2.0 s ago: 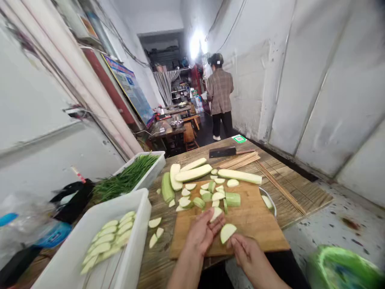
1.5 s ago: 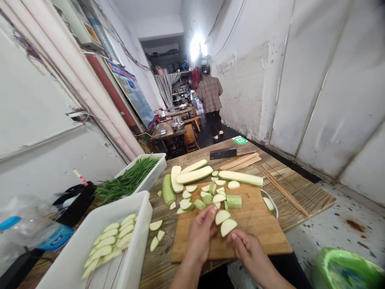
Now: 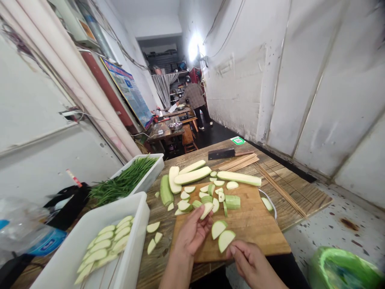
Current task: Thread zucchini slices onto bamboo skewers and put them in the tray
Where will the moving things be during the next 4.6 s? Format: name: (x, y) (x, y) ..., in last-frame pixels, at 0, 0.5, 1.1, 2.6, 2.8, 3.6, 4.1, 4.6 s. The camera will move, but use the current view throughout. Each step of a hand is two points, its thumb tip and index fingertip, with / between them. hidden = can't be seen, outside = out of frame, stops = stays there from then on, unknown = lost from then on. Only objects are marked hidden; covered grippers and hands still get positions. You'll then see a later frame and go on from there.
bamboo skewer with zucchini slices: (224, 238) (225, 235) (226, 234) (228, 225) (225, 232) (226, 237) (230, 231) (252, 218)
half-moon zucchini slice: (218, 229) (219, 227) (221, 225) hidden (216, 210) (220, 229) (226, 224) (249, 212)
half-moon zucchini slice: (206, 210) (208, 210) (214, 213) (218, 203) (209, 202) (209, 206) (221, 213) (244, 202)
left hand: (205, 207)/(206, 206) (207, 207)/(207, 206) (213, 210)/(214, 208) (224, 213)/(229, 211) (213, 203)/(218, 202) (205, 198)/(211, 197) (214, 206)/(221, 203) (223, 209)/(222, 212)
right hand: (230, 245)/(229, 262) (231, 242)/(227, 258) (231, 239)/(229, 255) (233, 235)/(233, 250) (232, 243)/(231, 257) (234, 249)/(234, 265) (240, 241)/(241, 257) (260, 235)/(257, 248)

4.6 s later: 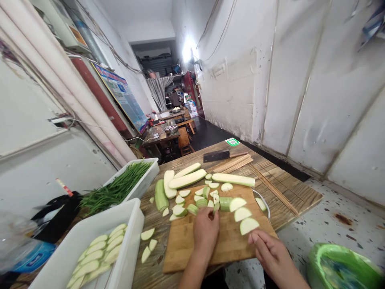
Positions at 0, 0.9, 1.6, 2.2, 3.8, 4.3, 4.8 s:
bamboo skewer with zucchini slices: (245, 220) hidden (221, 243) (221, 242) (190, 226) hidden hidden
half-moon zucchini slice: (242, 214) hidden (219, 240) (219, 239) (189, 223) hidden hidden
half-moon zucchini slice: (238, 204) hidden (212, 230) (212, 229) (184, 214) hidden hidden
half-moon zucchini slice: hidden (196, 211) (199, 211) (204, 215) (179, 205) hidden hidden
left hand: (218, 212)/(217, 215) (196, 209)/(195, 208) (197, 208)/(198, 207) (202, 211)/(204, 209) (187, 225)/(192, 223) unknown

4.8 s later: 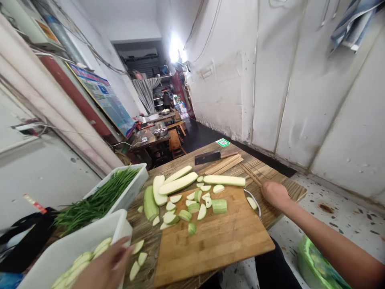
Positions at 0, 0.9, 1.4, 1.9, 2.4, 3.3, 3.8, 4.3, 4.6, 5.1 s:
bamboo skewer: hidden (242, 197) (232, 220) (219, 242) (219, 241) (216, 242) (217, 241) (218, 242) (219, 242) (221, 236)
half-moon zucchini slice: hidden hidden (203, 208) (195, 215) (200, 214) (195, 217) (199, 216) (202, 217) (207, 221) (213, 219)
right hand: (260, 189)/(264, 187) (255, 215)/(250, 213) (246, 231)/(237, 225) (229, 255)/(219, 248) (226, 255)/(218, 244) (231, 264)/(220, 254) (228, 261)/(218, 253) (224, 255)/(217, 260) (223, 251)/(217, 258) (225, 243)/(219, 252)

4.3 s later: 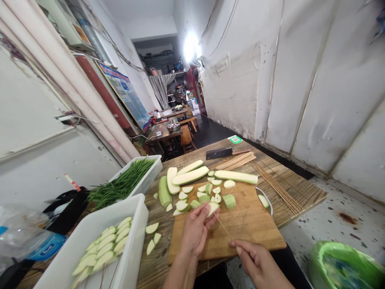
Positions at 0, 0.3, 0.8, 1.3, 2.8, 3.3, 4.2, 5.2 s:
bamboo skewer: (229, 234) (230, 233) (232, 228) (233, 230) (227, 232) (228, 231) (231, 227) (257, 214)
half-moon zucchini slice: (213, 209) (218, 212) (224, 211) (225, 214) (212, 205) (215, 208) (227, 216) (257, 211)
left hand: (210, 207)/(211, 203) (216, 210)/(217, 206) (215, 206)/(222, 204) (222, 211)/(223, 210) (211, 205)/(212, 203) (215, 209)/(214, 207) (229, 220)/(230, 214) (230, 208)/(227, 194)
right hand: (235, 246)/(226, 249) (233, 241)/(227, 248) (235, 235)/(229, 243) (236, 239)/(228, 242) (239, 254)/(230, 260) (237, 250)/(229, 254) (233, 233)/(231, 247) (262, 222)/(256, 227)

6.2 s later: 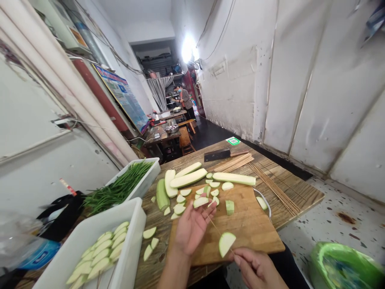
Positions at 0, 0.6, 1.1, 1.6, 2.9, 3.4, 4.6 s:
bamboo skewer: (223, 238) (223, 240) (223, 239) (226, 234) (250, 215) (227, 238) (226, 235)
half-moon zucchini slice: (226, 243) (226, 245) (227, 245) (230, 240) (252, 218) (230, 242) (231, 240)
half-moon zucchini slice: (200, 202) (203, 209) (206, 211) (216, 213) (246, 207) (221, 230) (223, 229)
left hand: (195, 200)/(205, 195) (200, 205)/(205, 200) (204, 207)/(208, 204) (214, 211)/(218, 208) unknown
right hand: (234, 255)/(232, 270) (233, 258)/(228, 269) (232, 259)/(231, 272) (235, 251)/(239, 269) (259, 232)/(254, 236) (238, 253)/(236, 267) (237, 252)/(241, 270)

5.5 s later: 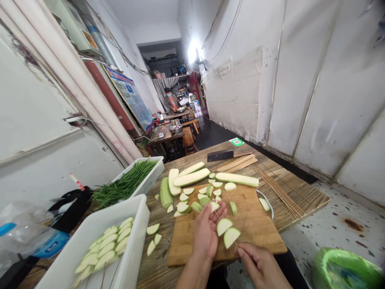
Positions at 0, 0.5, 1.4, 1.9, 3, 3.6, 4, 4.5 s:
bamboo skewer: (228, 233) (230, 232) (236, 220) (238, 225) (233, 238) (264, 216) (262, 219) (258, 218)
half-moon zucchini slice: (231, 237) (233, 236) (238, 223) (242, 232) (238, 246) (269, 224) (267, 228) (263, 227)
half-moon zucchini slice: (224, 226) (226, 225) (231, 213) (235, 216) (231, 233) (262, 212) (259, 215) (256, 215)
half-moon zucchini slice: (214, 206) (218, 210) (227, 203) (228, 206) (227, 222) (257, 202) (254, 205) (250, 205)
left hand: (212, 204)/(215, 203) (216, 208)/(220, 206) (233, 216)/(240, 216) (229, 215)/(237, 213) (223, 210)/(229, 211) (236, 214)/(242, 203) (235, 216)/(237, 199) (232, 218)/(238, 209)
right hand: (238, 248)/(240, 265) (239, 249)/(242, 265) (241, 237)/(237, 248) (244, 242)/(243, 254) (244, 253)/(241, 268) (273, 234)/(268, 243) (269, 236)/(267, 247) (267, 236)/(264, 248)

